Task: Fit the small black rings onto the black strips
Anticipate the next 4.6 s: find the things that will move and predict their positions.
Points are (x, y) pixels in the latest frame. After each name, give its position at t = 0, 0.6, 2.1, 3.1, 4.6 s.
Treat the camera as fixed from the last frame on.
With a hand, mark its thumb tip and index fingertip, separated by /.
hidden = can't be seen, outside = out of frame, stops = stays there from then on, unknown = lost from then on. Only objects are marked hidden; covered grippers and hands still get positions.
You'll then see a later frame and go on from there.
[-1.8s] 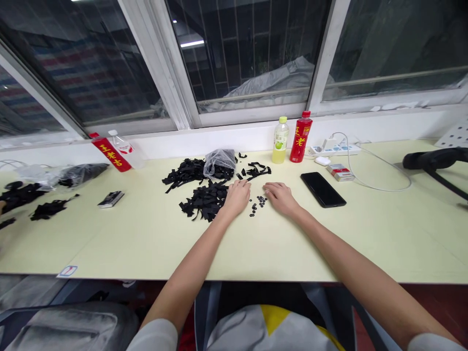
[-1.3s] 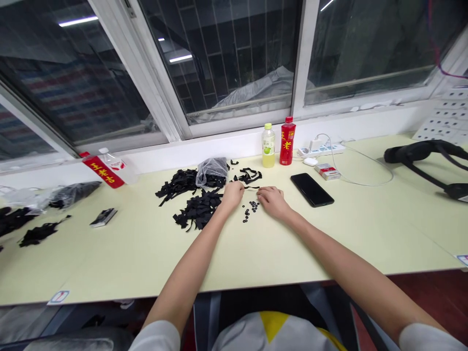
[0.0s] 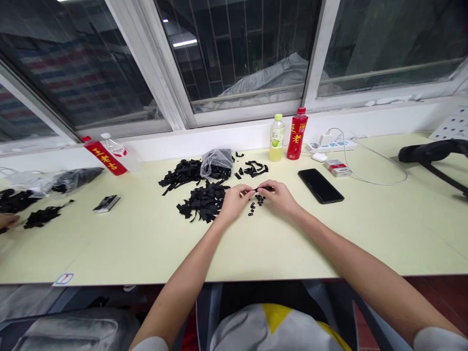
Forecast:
left hand: (253, 192)/(254, 195) (254, 196)/(254, 198) (244, 187)/(242, 192) (268, 194)/(261, 201) (263, 191)/(257, 197)
right hand: (256, 189)/(257, 191) (261, 182)/(264, 185) (254, 191)/(259, 193) (250, 198)/(259, 197) (256, 191)/(262, 191)

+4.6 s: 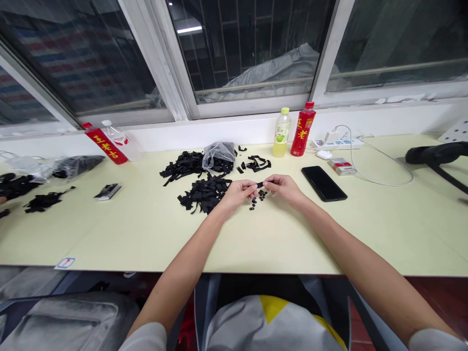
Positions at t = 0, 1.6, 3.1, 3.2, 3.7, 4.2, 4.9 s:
left hand: (265, 186)/(258, 192) (254, 188)/(250, 193) (261, 181)/(260, 191) (262, 181)/(261, 190) (262, 182)/(257, 191) (257, 182)/(255, 192) (255, 186)/(254, 194)
right hand: (257, 185)/(264, 186) (259, 199)/(254, 204) (254, 187)/(259, 190) (255, 183)/(258, 186) (257, 186)/(259, 184) (256, 189)/(260, 188) (254, 189)/(260, 190)

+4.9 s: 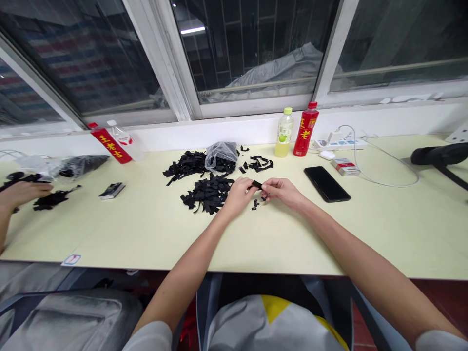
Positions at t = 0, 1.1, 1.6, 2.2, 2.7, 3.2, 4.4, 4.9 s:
black fabric strip: hidden hidden hidden (246, 175) (264, 184) (260, 183) (262, 191) (266, 182)
left hand: (257, 186)/(256, 194) (236, 180)/(241, 179) (240, 174)/(244, 175) (243, 177)/(244, 169) (260, 188)/(254, 179) (264, 189)/(257, 185) (258, 181)/(256, 184) (262, 186)/(258, 189)
right hand: (256, 189)/(262, 190) (268, 185)/(267, 190) (268, 185)/(267, 191) (266, 183)/(263, 188) (255, 186)/(260, 186) stops

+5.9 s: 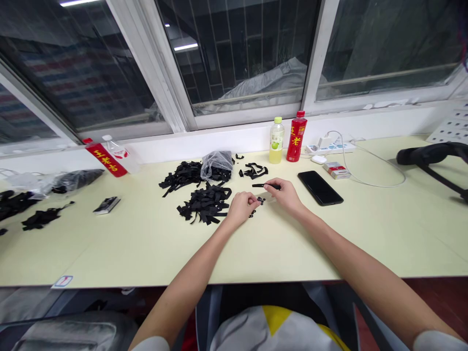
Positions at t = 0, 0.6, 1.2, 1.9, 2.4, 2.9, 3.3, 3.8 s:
black fabric strip: (265, 185) (265, 186) (258, 194) (265, 194) (265, 194) (259, 193) (245, 186) (248, 190)
left hand: (259, 203)/(256, 206) (260, 204)/(257, 206) (241, 183)/(239, 190) (262, 188)/(256, 202) (264, 197)/(257, 206) (263, 194)/(259, 199) (251, 184)/(250, 189) (252, 188)/(251, 194)
right hand: (258, 184)/(264, 187) (259, 185)/(264, 188) (253, 195)/(256, 196) (254, 196)/(258, 199) (253, 197)/(258, 197) (253, 194)/(260, 197) (256, 196)/(257, 198) (255, 207)/(252, 211)

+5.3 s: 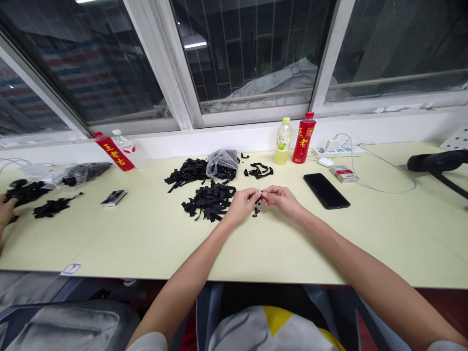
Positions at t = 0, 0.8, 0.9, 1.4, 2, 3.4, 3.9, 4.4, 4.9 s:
black fabric strip: (260, 198) (271, 191) (268, 189) (259, 195) hidden hidden hidden hidden hidden
left hand: (265, 191)/(264, 201) (268, 192)/(266, 198) (266, 190)/(263, 197) (264, 189)/(260, 200) (225, 190)/(226, 187) (261, 194)/(261, 196) (259, 200)/(258, 202) (265, 203)/(258, 206) (248, 188)/(247, 193)
right hand: (256, 196)/(261, 197) (259, 196)/(261, 191) (259, 194)/(262, 191) (256, 194)/(264, 196) (269, 187)/(263, 189) (262, 193)/(255, 189) (267, 188)/(266, 193) (267, 188)/(266, 193) (262, 192)/(264, 195)

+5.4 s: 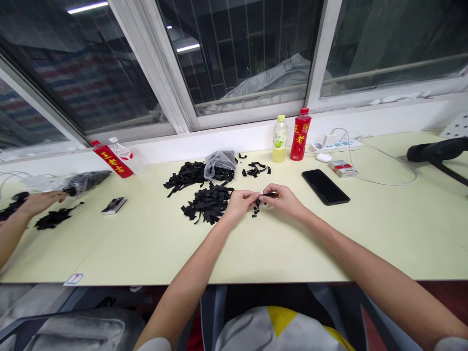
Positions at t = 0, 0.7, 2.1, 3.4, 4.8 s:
black fabric strip: (269, 195) (269, 189) (252, 190) (259, 194) (263, 205)
left hand: (266, 191)/(260, 202) (267, 194)/(262, 200) (255, 189)/(254, 194) (257, 196)/(261, 199) (269, 193)/(263, 205)
right hand: (254, 198)/(264, 198) (257, 194)/(263, 195) (257, 207)/(251, 211) (260, 198)/(263, 199) (257, 196)/(263, 196)

